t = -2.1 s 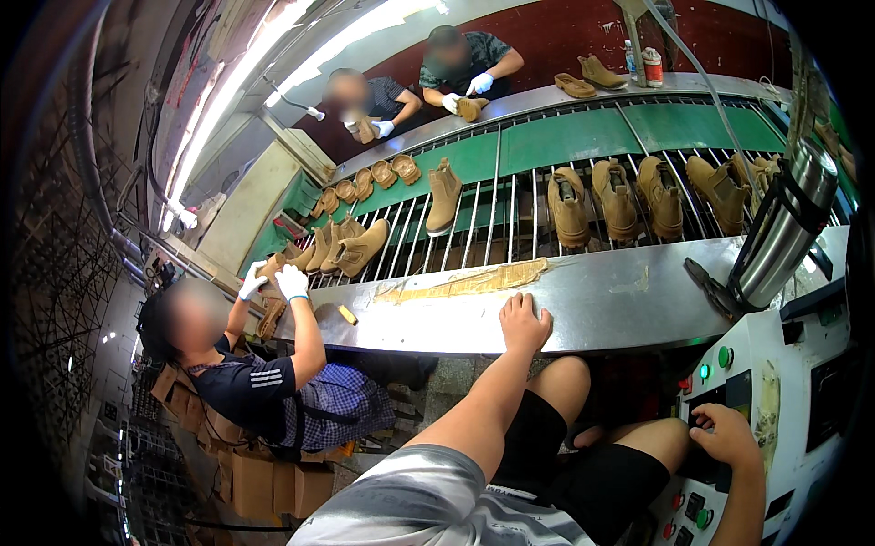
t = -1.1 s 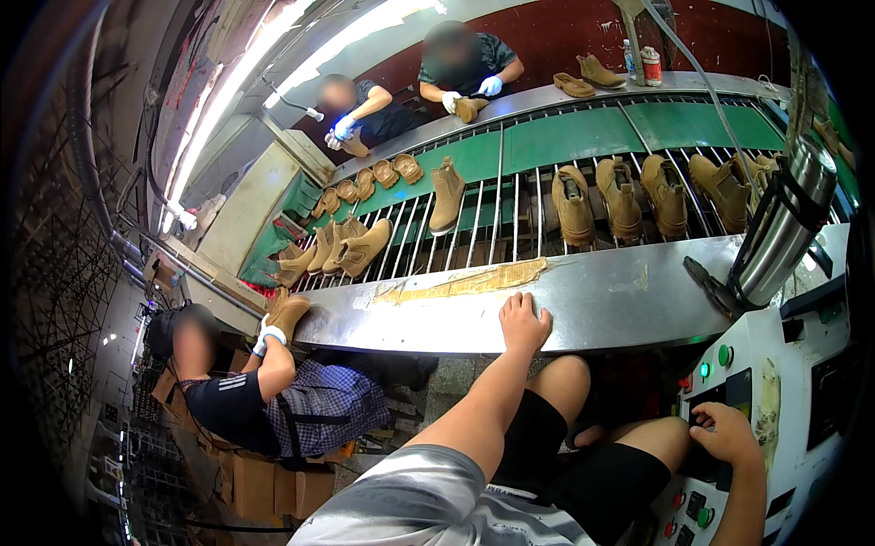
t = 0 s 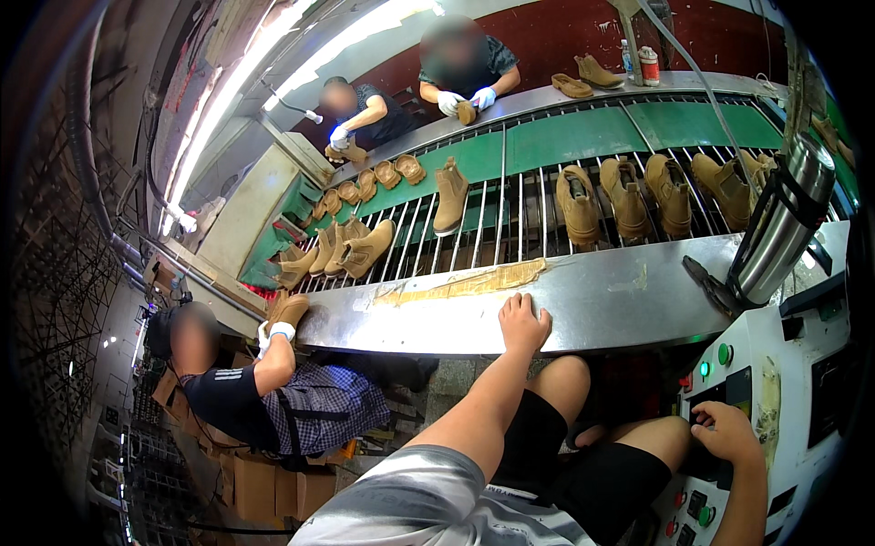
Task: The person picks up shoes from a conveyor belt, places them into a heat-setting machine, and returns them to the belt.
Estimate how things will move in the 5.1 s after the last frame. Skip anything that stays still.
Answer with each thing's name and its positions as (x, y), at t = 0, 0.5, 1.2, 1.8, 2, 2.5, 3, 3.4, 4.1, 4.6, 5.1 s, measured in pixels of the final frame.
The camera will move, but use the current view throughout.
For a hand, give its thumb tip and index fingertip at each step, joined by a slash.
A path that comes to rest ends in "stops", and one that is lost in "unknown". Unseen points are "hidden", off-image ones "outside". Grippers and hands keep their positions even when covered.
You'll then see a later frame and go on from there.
tan suede ankle boot: (466, 112) (466, 112) (466, 112) (466, 112) (466, 112) (466, 112) (517, 158) (527, 155) (582, 293) hidden hidden

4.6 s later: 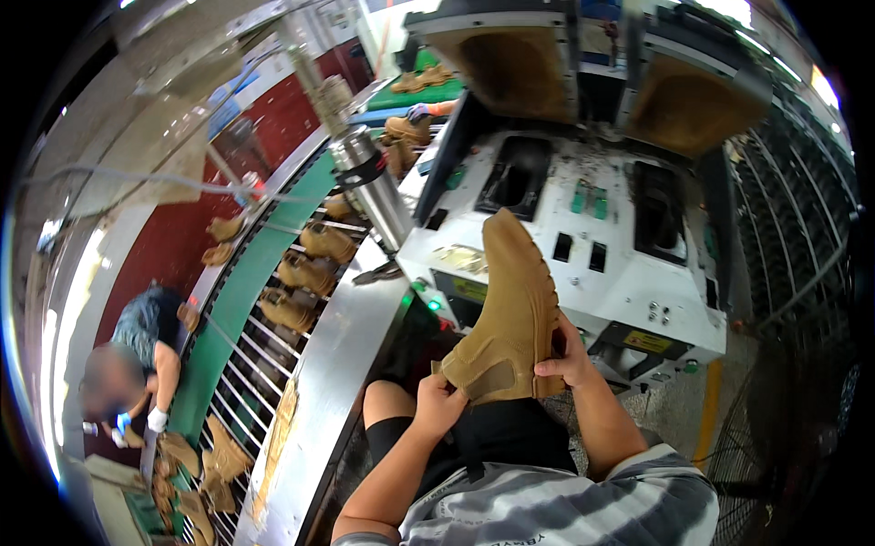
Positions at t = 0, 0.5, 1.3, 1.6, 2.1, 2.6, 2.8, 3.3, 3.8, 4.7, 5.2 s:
tan suede ankle boot: (509, 317) (642, 256) (652, 188) (651, 188) (654, 191) (626, 208) stops
tan suede ankle boot: (226, 452) (226, 452) (226, 452) (226, 452) (226, 452) (226, 452) (226, 452) (226, 452) (228, 433) (288, 358) (497, 209)
left hand: (466, 382)/(469, 366) (524, 373)/(535, 359) (399, 363)/(404, 362) (410, 365)/(413, 364) (445, 367)/(446, 366) (579, 351)/(580, 352) (527, 344)/(530, 345) (255, 459)/(255, 460) (240, 441)/(243, 453) (307, 381)/(312, 364) (431, 339)/(435, 328)
right hand: (532, 370)/(534, 296) (621, 320)/(649, 258) (655, 196)/(685, 182) (657, 202)/(682, 188) (670, 222)/(684, 213) (712, 368)/(701, 372) (683, 403)/(676, 410) (598, 379)/(597, 383) (568, 382)/(573, 387) (373, 345)/(384, 313) (508, 197)/(533, 163)

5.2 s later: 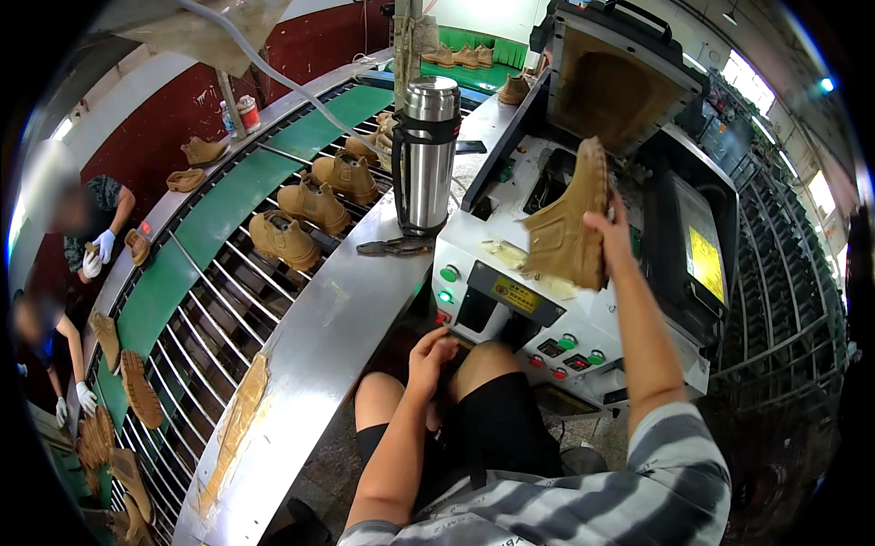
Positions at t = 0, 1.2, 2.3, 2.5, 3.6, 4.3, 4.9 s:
tan suede ankle boot: (709, 265) (709, 265) (709, 265) (709, 265) (709, 265) (691, 264) (717, 247)
tan suede ankle boot: (571, 222) (568, 174) (570, 175) (573, 171) (586, 187) (586, 187) hidden
left hand: (447, 341)/(450, 328) (427, 337)/(428, 331) (432, 339)/(436, 336) (432, 339)/(435, 337) (431, 332)/(416, 318) (356, 341)/(355, 344) (342, 354)/(341, 356)
right hand: (588, 214)/(605, 188) (545, 185)/(572, 172) (550, 195)/(559, 172) (547, 198)/(558, 172) (615, 297)/(618, 293) (678, 269)/(701, 265) (688, 286)/(724, 293)

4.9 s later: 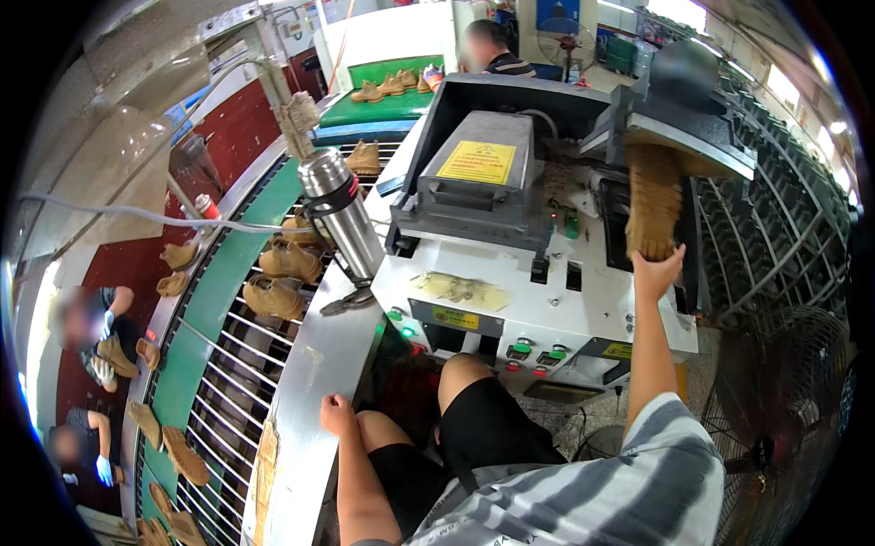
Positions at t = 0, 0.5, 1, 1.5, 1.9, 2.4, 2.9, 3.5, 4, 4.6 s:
tan suede ankle boot: (654, 202) (642, 253) (281, 367) (253, 349) (262, 333) stops
tan suede ankle boot: (185, 456) (185, 456) (185, 456) (185, 456) (185, 456) (184, 445) (208, 446) (437, 407) (488, 383) (531, 351)
left hand: (335, 397)/(335, 398) (422, 381)/(410, 365) (277, 419)/(280, 393) (262, 342)/(241, 348) (255, 382)/(232, 374) (208, 460)/(200, 468) (183, 447)/(188, 464) (371, 466)/(375, 463) (414, 437)/(416, 429) (490, 414)/(503, 383)
right hand: (640, 250)/(684, 244) (617, 293)/(641, 268) (431, 394)/(421, 372) (391, 437)/(388, 428) (315, 455)/(318, 455) (320, 457)/(323, 455) (295, 450)/(280, 421) (478, 409)/(435, 387) (511, 419)/(482, 356) (549, 418)/(564, 313)

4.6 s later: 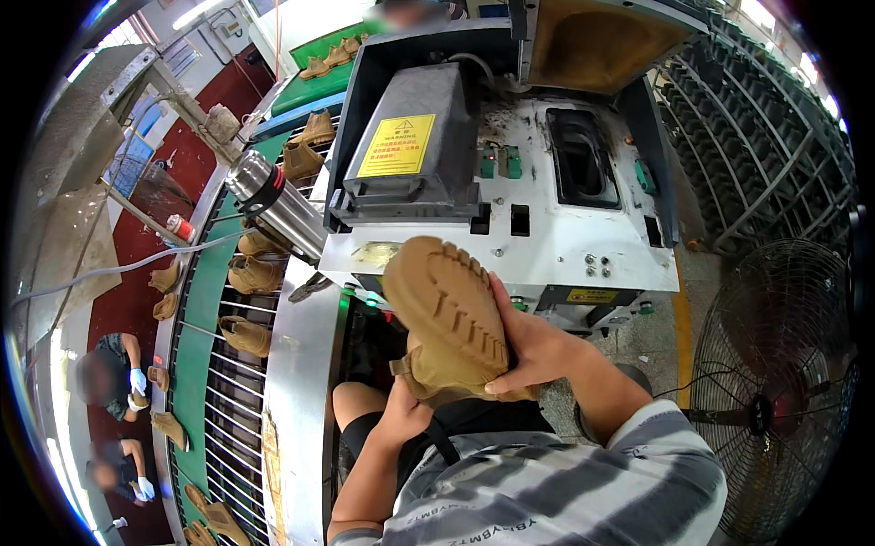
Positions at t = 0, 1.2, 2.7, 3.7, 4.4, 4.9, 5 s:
tan suede ankle boot: hidden (419, 174) (428, 127) (473, 148) (228, 397) (243, 375) (242, 373)
tan suede ankle boot: (448, 321) (589, 146) hidden hidden hidden hidden hidden
left hand: (437, 386)/(444, 352) (307, 425)/(309, 425) (307, 393)/(311, 401) (323, 367)/(305, 373) (218, 401)/(220, 399) (250, 372)/(241, 378) (259, 377)/(243, 384)
right hand: (489, 389)/(494, 269) (584, 140)/(605, 128) (384, 174)/(395, 145) (415, 204)/(437, 176) (362, 303)/(358, 296) stops

